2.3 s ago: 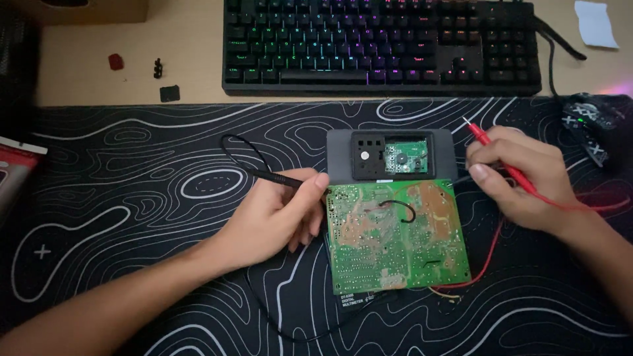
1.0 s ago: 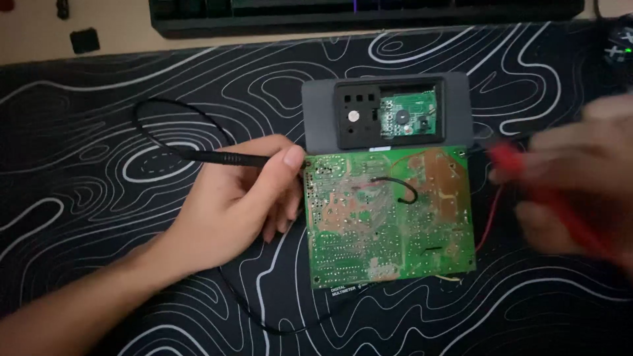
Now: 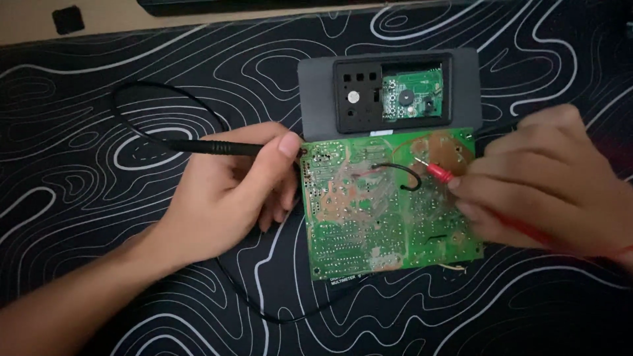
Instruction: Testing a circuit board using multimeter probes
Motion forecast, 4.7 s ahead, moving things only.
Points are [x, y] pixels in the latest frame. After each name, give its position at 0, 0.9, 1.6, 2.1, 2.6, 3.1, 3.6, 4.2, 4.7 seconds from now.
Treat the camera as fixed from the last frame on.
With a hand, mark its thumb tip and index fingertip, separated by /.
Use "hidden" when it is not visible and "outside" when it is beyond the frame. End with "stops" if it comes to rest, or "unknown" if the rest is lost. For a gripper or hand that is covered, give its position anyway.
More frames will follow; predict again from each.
red multimeter probe: [490, 206] [498, 203] [512, 201] [521, 204] [530, 217] [558, 234] [567, 247] [524, 240] [486, 249]
black multimeter probe: [229, 148] [233, 151] [231, 153] [229, 152] [237, 152] [238, 150] [243, 150] [232, 144] [234, 153]
right hand: [465, 206]/[455, 189] [487, 222]/[464, 182] [504, 212]/[472, 181] [516, 210]/[488, 188] [511, 218]/[483, 198] [536, 222]/[514, 239] [514, 228]/[502, 257] [481, 263]/[459, 242] [461, 257]/[426, 230]

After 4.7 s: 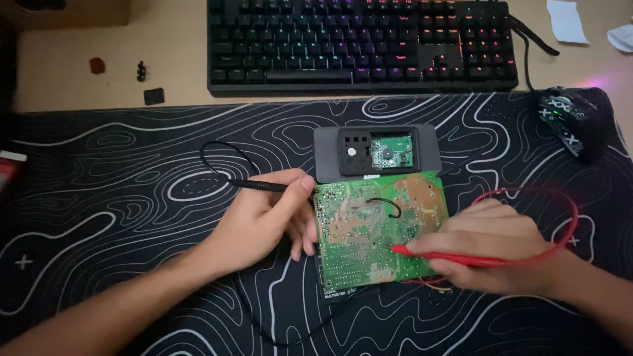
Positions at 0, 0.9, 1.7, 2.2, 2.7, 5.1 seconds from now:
red multimeter probe: [450, 257] [438, 266] [429, 269] [433, 267] [434, 265] [457, 248]
black multimeter probe: [269, 187] [269, 189] [276, 189] [283, 174] stops
right hand: [433, 263]/[407, 247] [424, 277]/[398, 252] [417, 281]/[397, 256] [423, 277]/[397, 251] [426, 276]/[400, 251] [441, 251]/[417, 238]

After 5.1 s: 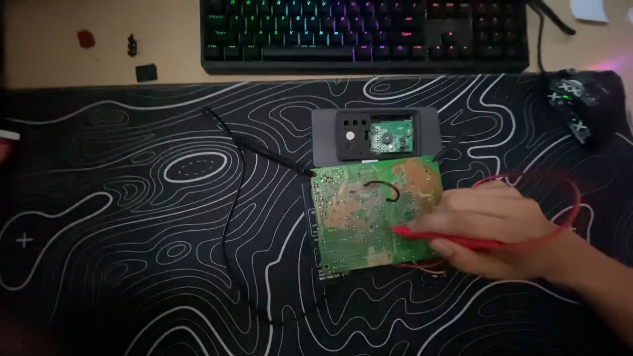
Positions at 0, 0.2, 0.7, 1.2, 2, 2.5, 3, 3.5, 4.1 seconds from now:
red multimeter probe: [447, 238] [456, 232] [457, 216] [449, 216] [453, 206] [453, 208] [451, 205] [455, 205] [456, 206]
black multimeter probe: [274, 157] [274, 157] [255, 152] [257, 159] [260, 158] [263, 167] [261, 172] [271, 155] [279, 154]
right hand: [431, 241]/[408, 227] [439, 231]/[418, 229] [444, 212]/[425, 213] [439, 212]/[421, 215] [443, 205]/[425, 202] [444, 207]/[424, 203] [443, 205]/[423, 199] [446, 209]/[425, 204] [448, 203]/[426, 206]

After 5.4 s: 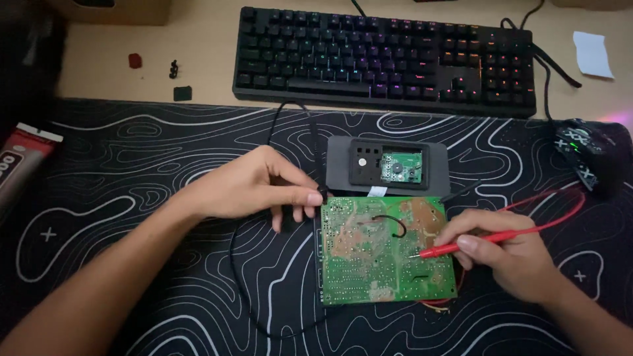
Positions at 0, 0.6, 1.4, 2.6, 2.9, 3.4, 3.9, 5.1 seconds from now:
black multimeter probe: [318, 161] [357, 173] [368, 185] [311, 157] [314, 157] [285, 174] stops
left hand: [320, 201]/[322, 214] [338, 207]/[312, 221] [332, 204]/[312, 228] [335, 196]/[300, 225] [333, 185]/[309, 231] [325, 179]/[317, 225] [324, 178]/[308, 218] [323, 173]/[313, 221]
right hand: [458, 240]/[438, 244] [457, 238]/[437, 243] [457, 237]/[438, 243] [457, 237]/[438, 241] [458, 237]/[440, 239] [461, 235]/[444, 236] [464, 232]/[446, 232] [457, 235]/[443, 231]

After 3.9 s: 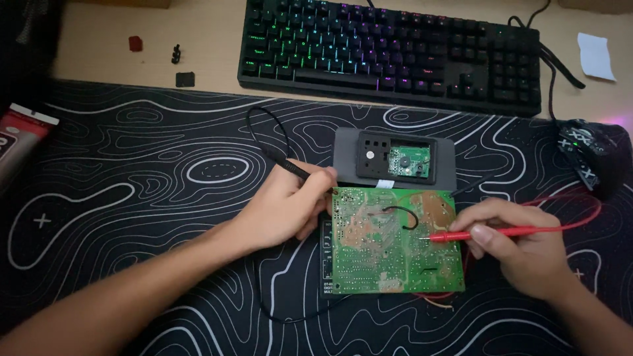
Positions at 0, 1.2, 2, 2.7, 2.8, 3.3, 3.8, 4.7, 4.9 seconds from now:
red multimeter probe: [481, 234] [474, 233] [467, 239] [501, 225] [497, 227] [496, 225] [501, 221] [498, 213] [506, 219]
left hand: [333, 170]/[315, 211] [332, 165]/[320, 213] [333, 165]/[323, 217] [334, 165]/[322, 215] [334, 165]/[321, 216] [332, 164]/[324, 211] [333, 162]/[319, 213] [334, 165]/[330, 212] [333, 164]/[330, 211]
right hand: [471, 229]/[452, 229] [463, 232]/[448, 228] [444, 252]/[438, 229] [476, 230]/[471, 229] [471, 232]/[467, 232] [471, 229]/[470, 235] [476, 221]/[474, 220] [470, 212]/[472, 196] [471, 217]/[473, 202]

